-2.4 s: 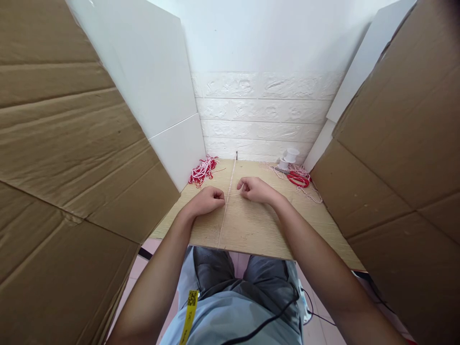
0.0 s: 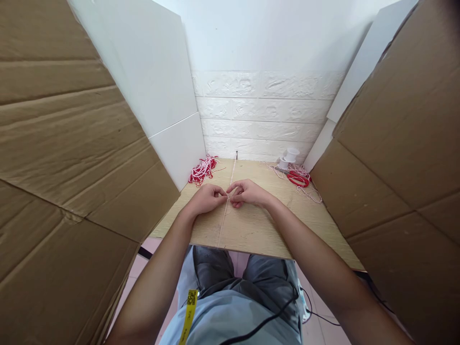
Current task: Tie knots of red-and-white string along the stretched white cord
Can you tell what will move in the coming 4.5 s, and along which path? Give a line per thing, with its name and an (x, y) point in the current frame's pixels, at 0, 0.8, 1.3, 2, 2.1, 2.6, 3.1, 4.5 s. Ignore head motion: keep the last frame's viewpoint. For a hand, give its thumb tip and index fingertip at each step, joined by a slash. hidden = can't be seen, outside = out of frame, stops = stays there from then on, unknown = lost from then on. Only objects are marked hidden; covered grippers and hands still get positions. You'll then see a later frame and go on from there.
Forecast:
left hand: (228, 197)/(227, 201) (231, 205)/(231, 204) (227, 199)/(225, 201) (225, 189)/(214, 196) (224, 190)/(219, 197) (224, 192)/(215, 198) (223, 193)/(219, 197) (223, 197)/(216, 202)
right hand: (230, 202)/(227, 195) (224, 198)/(227, 194) (230, 198)/(229, 194) (236, 194)/(229, 190) (234, 193)/(228, 187) (237, 198)/(230, 192) (239, 197)/(232, 195) (231, 198)/(235, 201)

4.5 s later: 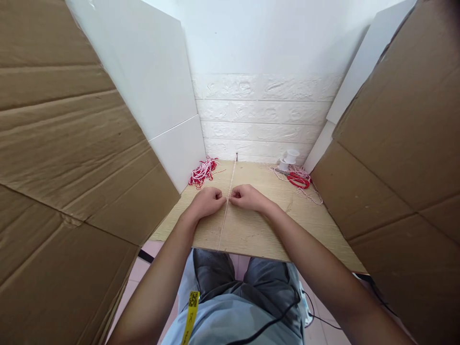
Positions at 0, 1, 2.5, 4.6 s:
right hand: (232, 200)/(235, 203) (233, 182)/(246, 191) (231, 200)/(233, 205) (308, 253)/(289, 172)

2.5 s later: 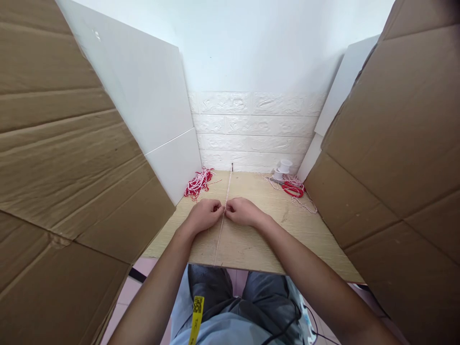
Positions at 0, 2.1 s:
right hand: (227, 212)/(230, 216) (298, 269)/(278, 192)

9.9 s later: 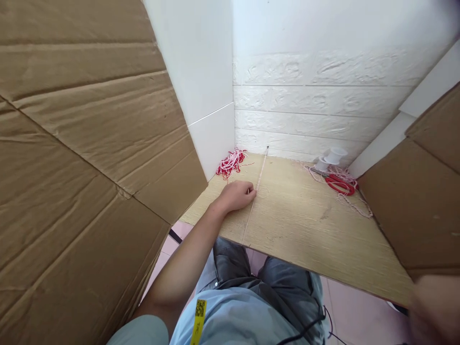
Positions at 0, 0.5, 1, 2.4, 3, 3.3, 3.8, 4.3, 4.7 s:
left hand: (256, 191)/(252, 197) (258, 189)/(252, 194) (259, 189)/(252, 194) (262, 186)/(257, 187) (256, 191)/(257, 188) (254, 190)/(255, 188) (253, 190)/(255, 188) (252, 193)/(257, 193) (254, 196)/(257, 194)

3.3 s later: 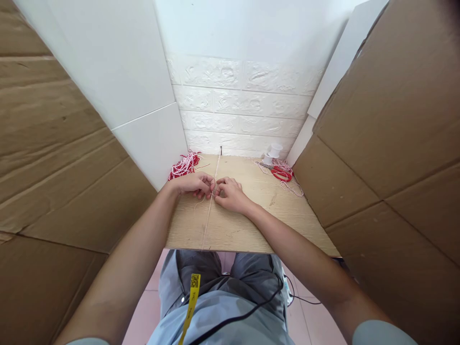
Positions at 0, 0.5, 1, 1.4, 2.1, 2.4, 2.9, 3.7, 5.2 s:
left hand: (210, 195)/(211, 192) (210, 195)/(211, 193) (208, 198)/(214, 197) (210, 201)/(214, 198) (212, 199)/(213, 197) (215, 197)/(212, 195) (212, 197)/(212, 198) (209, 201)/(206, 200) (209, 202)/(208, 201)
right hand: (215, 198)/(216, 198) (218, 197)/(218, 197) (217, 198)/(221, 199) (220, 196)/(226, 200) (218, 192)/(222, 192) (213, 194)/(218, 196) (215, 198)/(217, 200) (219, 199)/(219, 202) (220, 199)/(220, 204)

